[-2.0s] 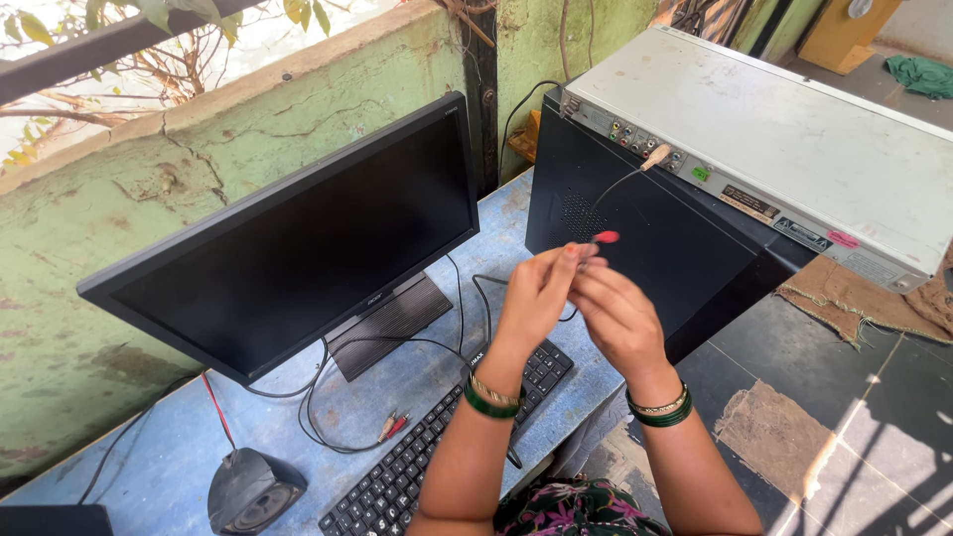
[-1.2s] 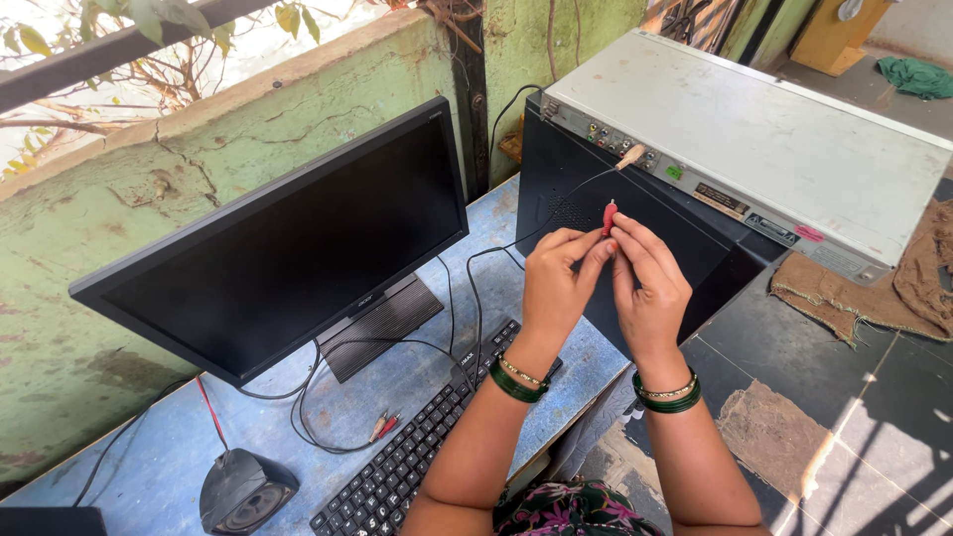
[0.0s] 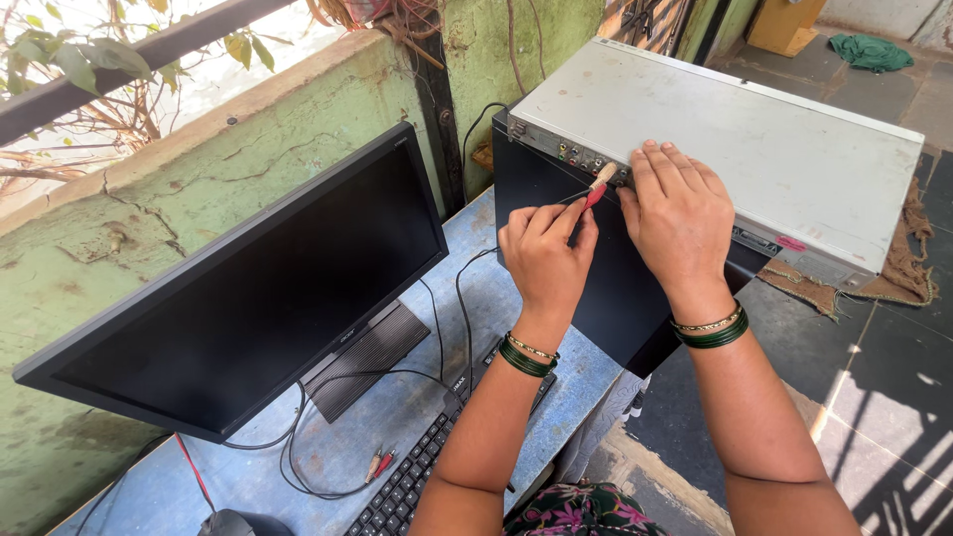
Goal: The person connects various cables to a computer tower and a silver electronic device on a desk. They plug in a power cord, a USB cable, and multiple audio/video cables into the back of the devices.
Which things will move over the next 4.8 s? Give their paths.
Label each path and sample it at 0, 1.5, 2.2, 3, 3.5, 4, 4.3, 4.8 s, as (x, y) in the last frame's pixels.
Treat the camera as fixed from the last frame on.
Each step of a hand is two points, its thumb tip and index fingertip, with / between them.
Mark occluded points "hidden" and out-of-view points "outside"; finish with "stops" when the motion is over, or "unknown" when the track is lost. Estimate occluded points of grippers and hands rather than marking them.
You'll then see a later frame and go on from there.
black RCA cable with red and cream plugs: (594, 198) (598, 193) (598, 206) (610, 219) stops
left hand: (589, 214)/(582, 201) (603, 199)/(586, 187) (543, 126)/(544, 116) (621, 172)/(632, 158) stops
right hand: (626, 190)/(639, 154) (621, 185)/(641, 149) (623, 188)/(637, 161) (613, 205)/(632, 215) (618, 203)/(631, 221) (624, 196)/(630, 220) stops

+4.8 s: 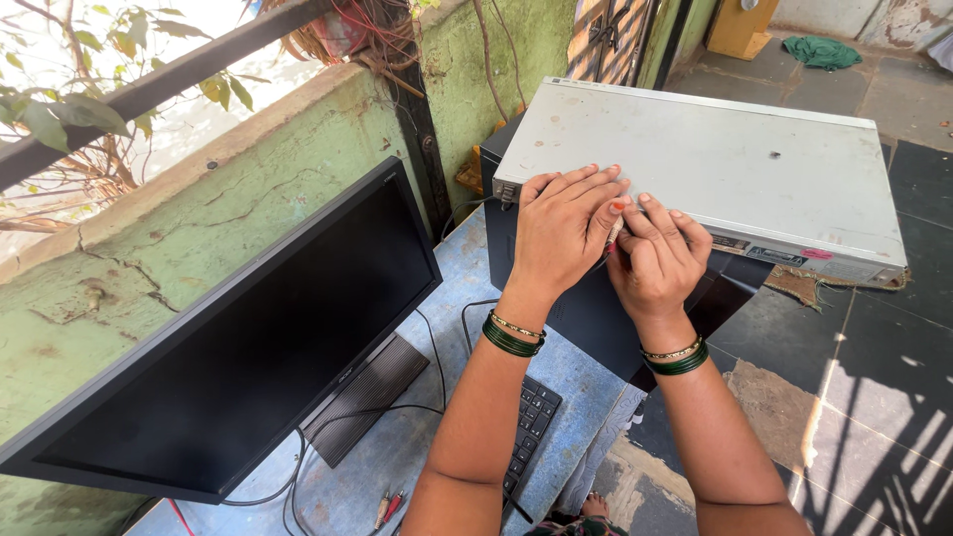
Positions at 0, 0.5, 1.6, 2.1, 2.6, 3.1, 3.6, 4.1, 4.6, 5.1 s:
black RCA cable with red and cream plugs: (610, 246) (610, 246) (615, 241) (621, 242) (608, 292) (581, 279) (508, 355) (433, 374) (371, 407) (284, 358)
silver DVD player: (704, 170) (703, 170) (714, 164) (726, 162) (692, 187) stops
left hand: (622, 201)/(623, 183) (619, 202)/(623, 183) (622, 197)/(627, 180) (621, 200)/(632, 183) (628, 225)/(633, 183) (579, 311)/(575, 284) (500, 362)/(501, 355) (415, 389)/(415, 383) (376, 416)/(373, 409) (340, 412)/(343, 400)
right hand: (624, 222)/(625, 246) (624, 223)/(625, 247) (624, 219)/(627, 236) (625, 218)/(630, 234) (634, 222)/(636, 230) (601, 292)/(612, 268) (521, 332)/(512, 325) (457, 373)/(449, 365) (385, 393)/(380, 389) (374, 356)/(358, 336)

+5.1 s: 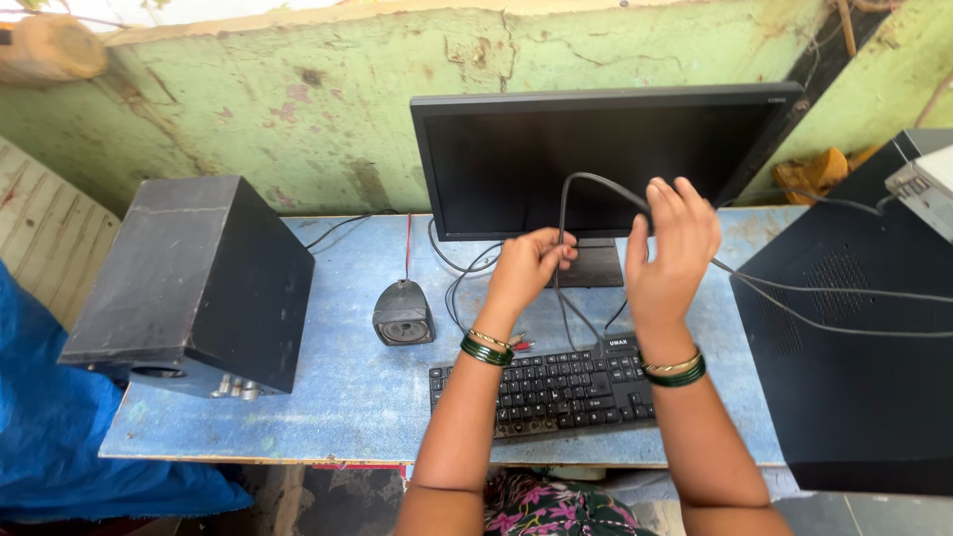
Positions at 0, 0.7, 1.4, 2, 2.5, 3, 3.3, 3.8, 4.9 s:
black RCA cable with red and cream plugs: (573, 177) (528, 168) (551, 229) (605, 218) (574, 253) (579, 264) (573, 278) (545, 265) (518, 291)
left hand: (564, 247)/(571, 242) (517, 189)/(517, 176) (536, 229)/(541, 228) (570, 287)/(550, 252) (555, 291)/(549, 289) (546, 289)/(529, 264) (558, 276)/(553, 261) (524, 262)/(535, 239) (533, 261)/(540, 251)
right hand: (641, 220)/(653, 192) (548, 260)/(556, 234) (553, 233)/(544, 229) (594, 223)/(589, 224) (618, 236)/(613, 239) (626, 235)/(619, 239) (609, 245)/(602, 257) (561, 275)/(558, 270) (557, 293)/(562, 271)

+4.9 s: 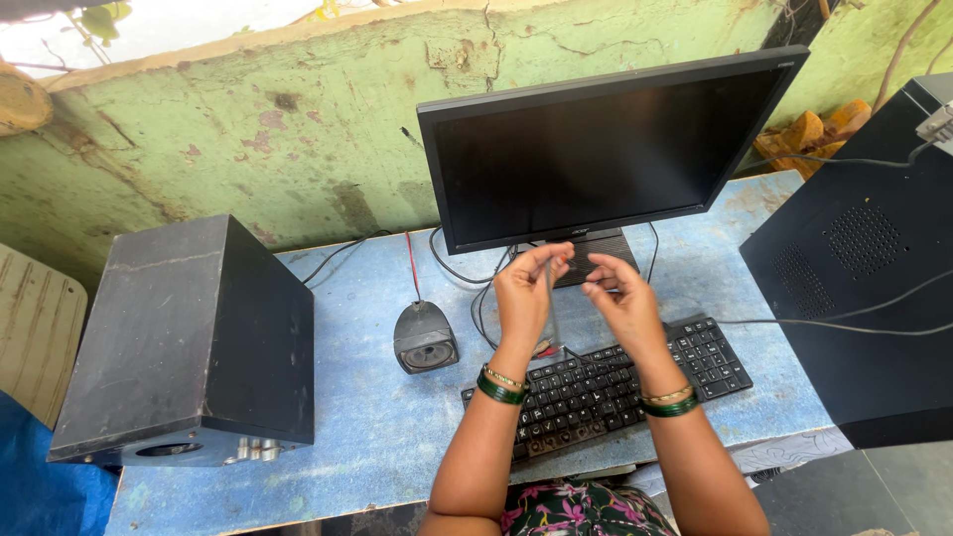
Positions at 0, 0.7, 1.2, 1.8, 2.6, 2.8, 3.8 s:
black RCA cable with red and cream plugs: (549, 290) (582, 260) (593, 265) (650, 291) (666, 307) (638, 317) (676, 302)
left hand: (560, 257)/(566, 246) (567, 269)/(575, 251) (537, 238)/(546, 204) (632, 242)/(642, 253) (613, 224)/(651, 259) (646, 221)/(660, 236) (682, 284)/(711, 293)
right hand: (586, 286)/(587, 263) (610, 275)/(603, 264) (628, 282)/(618, 266) (644, 288)/(653, 242) (663, 254)/(652, 240) (658, 287)/(646, 275) (736, 244)/(743, 223)

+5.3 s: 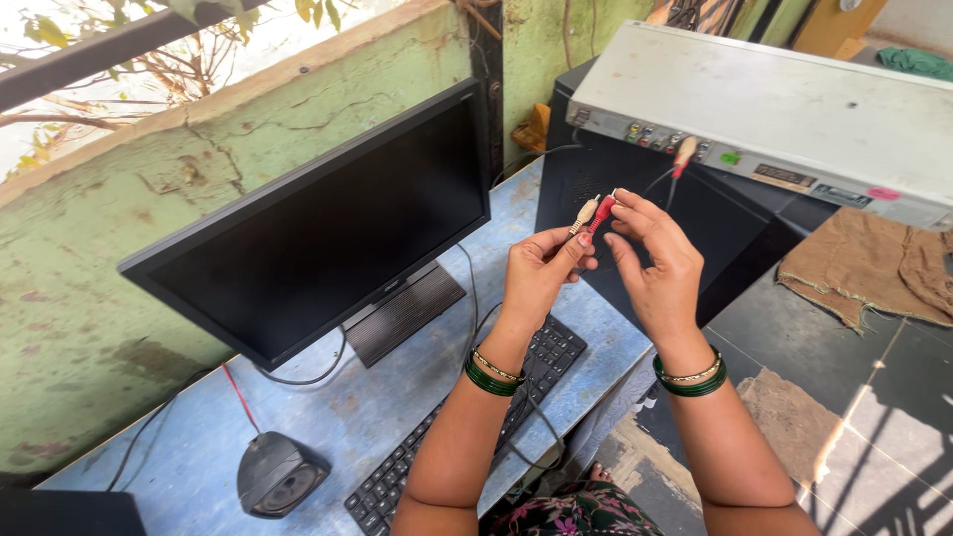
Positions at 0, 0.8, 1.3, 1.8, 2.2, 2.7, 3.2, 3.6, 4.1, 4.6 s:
black RCA cable with red and cream plugs: (584, 231) (625, 187) (626, 175) (630, 179) (635, 182) (638, 181) (641, 174) stops
left hand: (584, 237)/(591, 234) (631, 191)/(627, 188) (637, 168)/(628, 168) (642, 177)/(633, 178) (645, 179)/(633, 184) (649, 178)/(637, 182) (654, 170)/(642, 176) (638, 151)/(643, 166) (629, 157)/(638, 172) (642, 177)/(635, 172)
right hand: (610, 236)/(616, 207) (704, 158)/(706, 145) (685, 171)/(671, 132) (689, 178)/(672, 137) (685, 178)/(670, 133) (686, 179)/(672, 134) (677, 178)/(672, 134) (637, 189)/(664, 152) (655, 179)/(660, 162) (651, 177)/(659, 163)

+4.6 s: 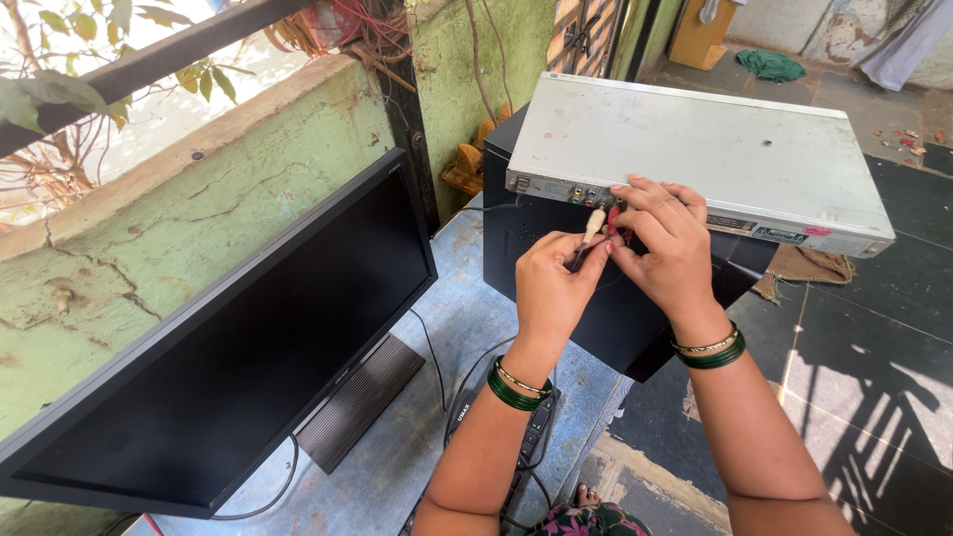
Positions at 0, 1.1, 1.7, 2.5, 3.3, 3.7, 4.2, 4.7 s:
black RCA cable with red and cream plugs: (599, 238) (604, 204) stops
left hand: (608, 243)/(598, 236) (615, 195)/(622, 170) (605, 201)/(613, 178) (603, 211)/(616, 184) stops
right hand: (613, 238)/(622, 226) (614, 225)/(620, 218) (610, 215)/(616, 221) (604, 221)/(616, 224) (611, 223)/(617, 221) (606, 218)/(610, 222) (608, 211)/(614, 221) (607, 210)/(615, 221)

